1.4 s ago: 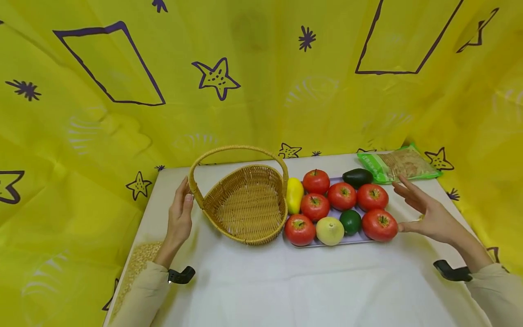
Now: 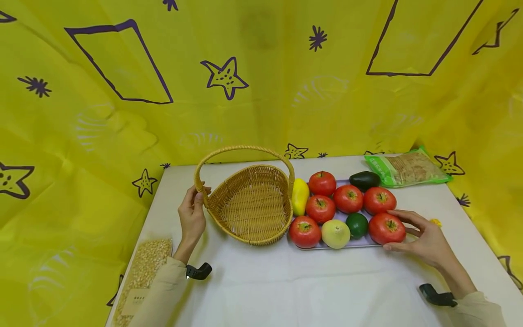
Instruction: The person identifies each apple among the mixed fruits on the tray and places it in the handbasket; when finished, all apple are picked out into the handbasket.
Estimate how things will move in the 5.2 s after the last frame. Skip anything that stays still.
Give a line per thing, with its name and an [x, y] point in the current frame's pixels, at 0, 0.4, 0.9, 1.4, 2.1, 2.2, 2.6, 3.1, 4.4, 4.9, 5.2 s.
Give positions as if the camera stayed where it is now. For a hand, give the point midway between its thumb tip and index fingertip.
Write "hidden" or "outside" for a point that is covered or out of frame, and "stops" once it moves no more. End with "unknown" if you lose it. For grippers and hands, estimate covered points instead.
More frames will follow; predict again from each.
red apple: [387, 229] [396, 226] [382, 211] [347, 200] [279, 203] [272, 202] [252, 198] [243, 186] [238, 184] [241, 190] [242, 191]
right hand: [393, 230] [405, 226] [392, 212] [355, 200] [284, 202] [276, 200] [255, 196] [245, 184] [241, 183] [243, 189] [244, 189]

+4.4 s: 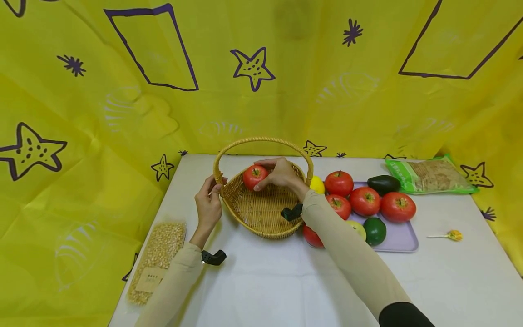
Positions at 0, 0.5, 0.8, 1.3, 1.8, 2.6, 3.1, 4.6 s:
right hand: [258, 176] [259, 183] [260, 183] [258, 183] [264, 188] [345, 199] [398, 190] [407, 207]

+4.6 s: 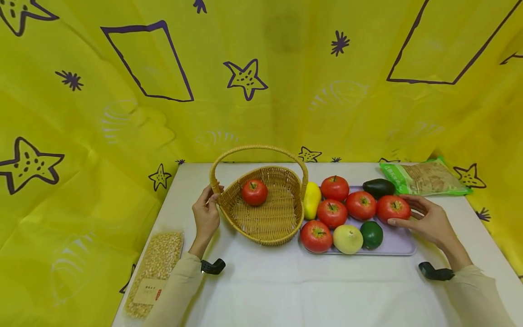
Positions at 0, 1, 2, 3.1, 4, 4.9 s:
red apple: [393, 210] [383, 193] [325, 192] [268, 196] [270, 185] [272, 187]
right hand: [402, 209] [393, 190] [333, 190] [272, 194] [274, 178] [274, 181]

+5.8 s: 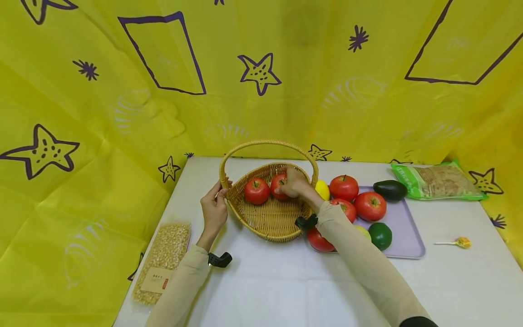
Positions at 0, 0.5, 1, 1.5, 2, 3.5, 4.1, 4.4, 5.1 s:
red apple: [370, 206] [370, 206] [370, 206] [370, 206] [370, 206] [372, 207] [377, 196] [374, 190] [337, 199]
right hand: [283, 179] [277, 179] [298, 190] [339, 188] [376, 195] [373, 204] [381, 193] [376, 187] [340, 195]

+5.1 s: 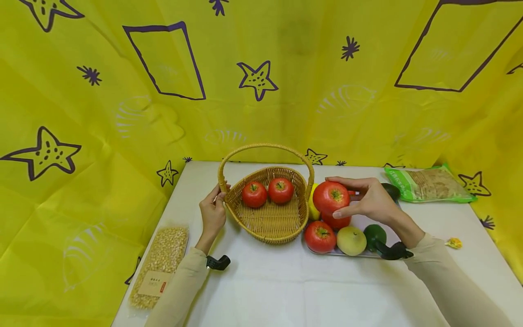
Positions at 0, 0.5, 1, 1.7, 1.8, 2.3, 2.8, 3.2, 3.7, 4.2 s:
red apple: [331, 198] [301, 204] [277, 205] [264, 205] [263, 205] [260, 206] [258, 209] [258, 212] [257, 218] [262, 221]
right hand: [335, 196] [304, 204] [279, 205] [265, 205] [264, 205] [260, 207] [259, 208] [257, 211] [258, 218] [263, 218]

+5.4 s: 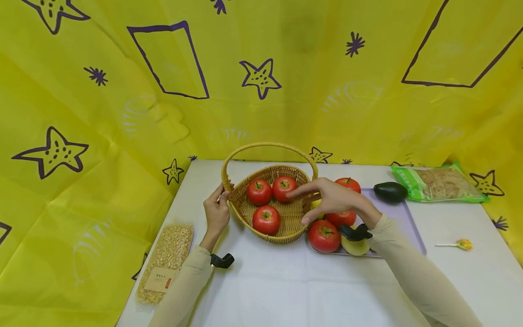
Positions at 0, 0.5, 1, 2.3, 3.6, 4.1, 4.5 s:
red apple: [348, 186] [348, 186] [348, 186] [349, 185] [326, 193] [308, 205] [297, 211]
right hand: [298, 210] [342, 178] [349, 179] [352, 182] [332, 191] [313, 204] [300, 211]

